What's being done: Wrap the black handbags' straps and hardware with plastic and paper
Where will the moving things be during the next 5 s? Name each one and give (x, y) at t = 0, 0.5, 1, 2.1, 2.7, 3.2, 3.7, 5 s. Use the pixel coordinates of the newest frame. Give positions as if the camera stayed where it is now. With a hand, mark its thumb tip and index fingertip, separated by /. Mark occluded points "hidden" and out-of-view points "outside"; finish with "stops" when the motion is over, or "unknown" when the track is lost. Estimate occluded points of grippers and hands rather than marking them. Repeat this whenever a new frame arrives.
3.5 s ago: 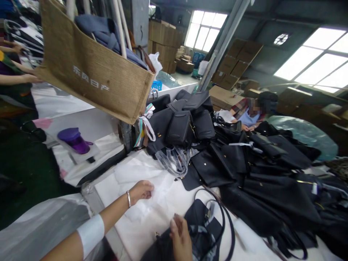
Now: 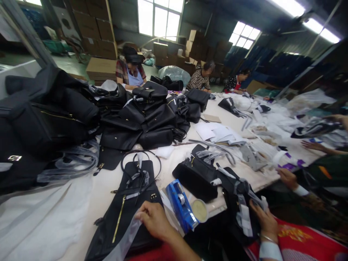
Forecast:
clear plastic sleeve: (125, 241) (130, 232) (110, 228) (101, 217) (109, 211) (99, 213) (102, 218) (98, 205)
black handbag strap: hidden hidden (131, 186) (116, 191) (119, 189) (110, 192) (109, 198) (98, 201)
right hand: (138, 216)/(139, 218) (144, 212)/(145, 209) (115, 222)/(119, 228) (116, 196)/(118, 206) (116, 197)/(119, 207) (119, 177)/(125, 182) (107, 194)/(109, 199) (110, 182)/(102, 191)

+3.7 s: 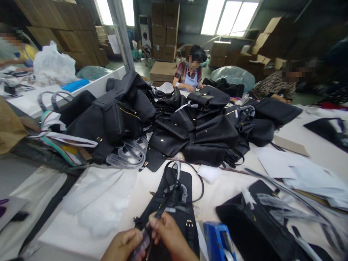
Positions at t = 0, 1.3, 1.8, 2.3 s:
clear plastic sleeve: (142, 245) (141, 224) (136, 214) (142, 176)
black handbag strap: (152, 223) (143, 222) (135, 216) (132, 186)
left hand: (142, 233)/(144, 249) (145, 213)/(146, 227) (136, 209)/(143, 213) (128, 201)/(125, 208)
right hand: (152, 218)/(150, 220) (156, 202)/(146, 204) (142, 204)/(137, 209) (160, 173)/(160, 175)

